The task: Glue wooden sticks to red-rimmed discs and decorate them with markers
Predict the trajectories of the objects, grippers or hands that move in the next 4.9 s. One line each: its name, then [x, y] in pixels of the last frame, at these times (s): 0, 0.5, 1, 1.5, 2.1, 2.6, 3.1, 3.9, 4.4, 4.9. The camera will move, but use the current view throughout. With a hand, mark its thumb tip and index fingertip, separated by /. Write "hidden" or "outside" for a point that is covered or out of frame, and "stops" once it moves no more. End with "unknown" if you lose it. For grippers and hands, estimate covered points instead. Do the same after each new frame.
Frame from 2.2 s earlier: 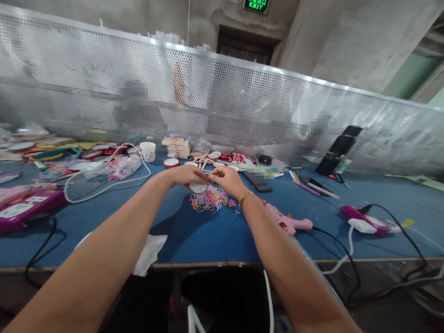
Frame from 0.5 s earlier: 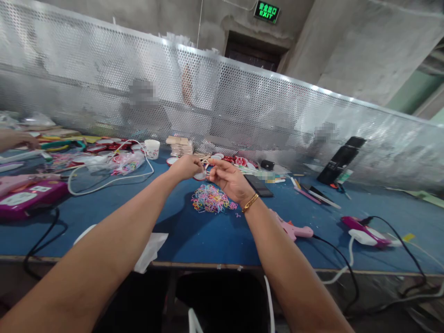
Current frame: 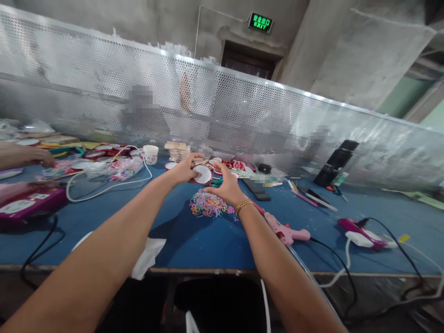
left hand: [201, 176]/[204, 157] [202, 180]/[209, 168] [204, 181]/[209, 169] [206, 179]/[210, 166] [206, 176]/[208, 164] [205, 177]/[210, 168] [209, 174]/[207, 173] [198, 171]/[202, 163] [200, 178]/[208, 180] [205, 188]/[210, 187]
right hand: [203, 191]/[213, 162] [202, 190]/[209, 167] [203, 190]/[208, 169] [202, 186]/[207, 173] [207, 180]/[212, 177] [210, 174]/[210, 175] [207, 176]/[208, 177] [211, 202]/[214, 203] [210, 192]/[212, 193] [212, 189]/[212, 191]

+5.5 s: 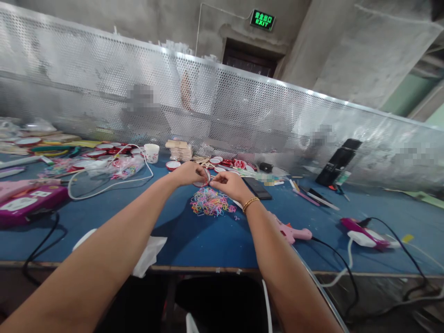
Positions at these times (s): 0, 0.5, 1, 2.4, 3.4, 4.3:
left hand: [205, 181]/[206, 182] [204, 179]/[205, 179] [202, 177]/[208, 174] [202, 183]/[212, 173] [203, 181]/[210, 174] [212, 185]/[210, 185]
right hand: [210, 185]/[212, 185] [209, 178]/[210, 181] [209, 177]/[209, 161] [210, 202]/[206, 202] [212, 207]/[214, 207] [213, 181]/[214, 181]

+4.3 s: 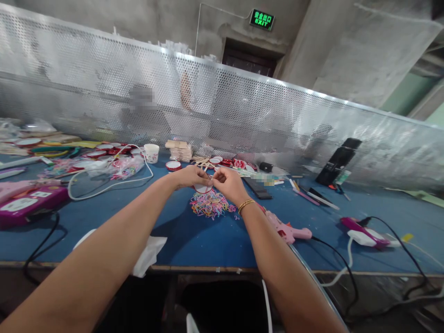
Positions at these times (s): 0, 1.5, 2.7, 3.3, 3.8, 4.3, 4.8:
red-rimmed white disc: [203, 184] [196, 177] [202, 176] [203, 179] [204, 179] [204, 178] [205, 174]
left hand: [212, 185]/[210, 185] [201, 177]/[201, 179] [205, 177]/[208, 171] [206, 180]/[208, 172] [207, 179]/[206, 171] [208, 178]/[207, 171] [208, 173]/[206, 166]
right hand: [213, 181]/[214, 181] [206, 179]/[204, 178] [201, 190]/[208, 168] [202, 190]/[207, 172] [201, 192]/[208, 172] [201, 192]/[208, 171] [203, 184]/[208, 169]

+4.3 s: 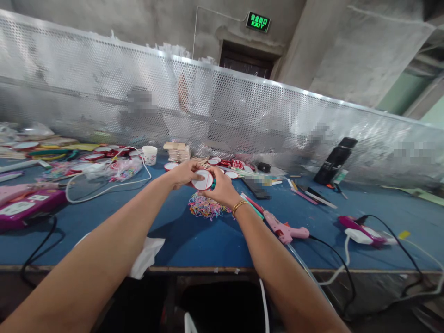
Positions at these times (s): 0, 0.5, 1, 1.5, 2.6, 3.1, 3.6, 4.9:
red-rimmed white disc: [202, 179] [202, 175] [203, 169] [201, 179] [202, 173] stops
small pink rubber band: [207, 179] [207, 174] [207, 169] [206, 178] [206, 173] [205, 174] [203, 172] hidden
left hand: [205, 179]/[204, 172] [206, 174]/[204, 167] [207, 170]/[204, 164] [204, 179]/[205, 170] [205, 171]/[203, 173] [202, 172]/[203, 167] [198, 171]/[202, 166] [194, 175]/[204, 168]
right hand: [199, 193]/[206, 172] [200, 186]/[205, 170] [207, 176]/[211, 175] [208, 173]/[209, 176] [215, 174]/[212, 179] [213, 190]/[212, 192] [213, 187]/[211, 188] [215, 186]/[213, 186]

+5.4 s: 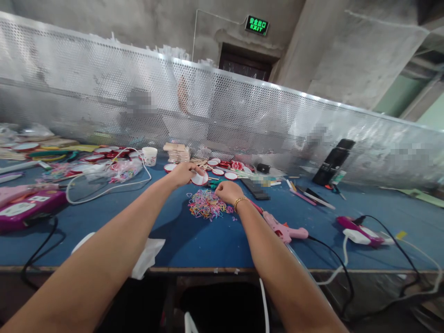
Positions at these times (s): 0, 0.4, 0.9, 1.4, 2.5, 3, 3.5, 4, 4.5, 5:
left hand: [195, 176]/[203, 175] [194, 175]/[201, 177] [195, 176]/[202, 176] [196, 174]/[201, 175] [202, 181]/[201, 182] [199, 177]/[198, 178] [200, 175]/[200, 167] [205, 178]/[205, 175] stops
right hand: [217, 192]/[217, 195] [217, 186]/[216, 189] [220, 191]/[215, 191] [212, 191]/[208, 190] [207, 181]/[209, 185] [202, 185]/[203, 165] [200, 193]/[208, 165] [199, 193]/[205, 170] stops

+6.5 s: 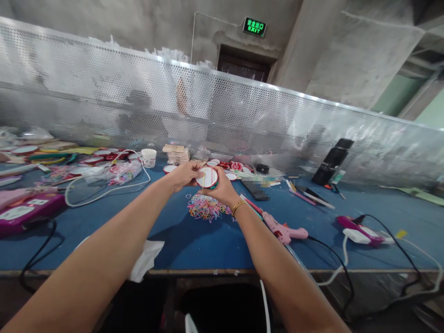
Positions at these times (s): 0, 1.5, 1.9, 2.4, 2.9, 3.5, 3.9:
red-rimmed white disc: [207, 177] [203, 179] [201, 177] [200, 178] stops
left hand: [205, 176]/[204, 173] [201, 178]/[203, 174] [200, 177]/[198, 168] [196, 178]/[201, 178] [193, 178]/[200, 178] stops
right hand: [199, 192]/[208, 169] [211, 192]/[210, 193] [215, 185]/[214, 186] [210, 191]/[210, 192] [213, 186]/[212, 187] stops

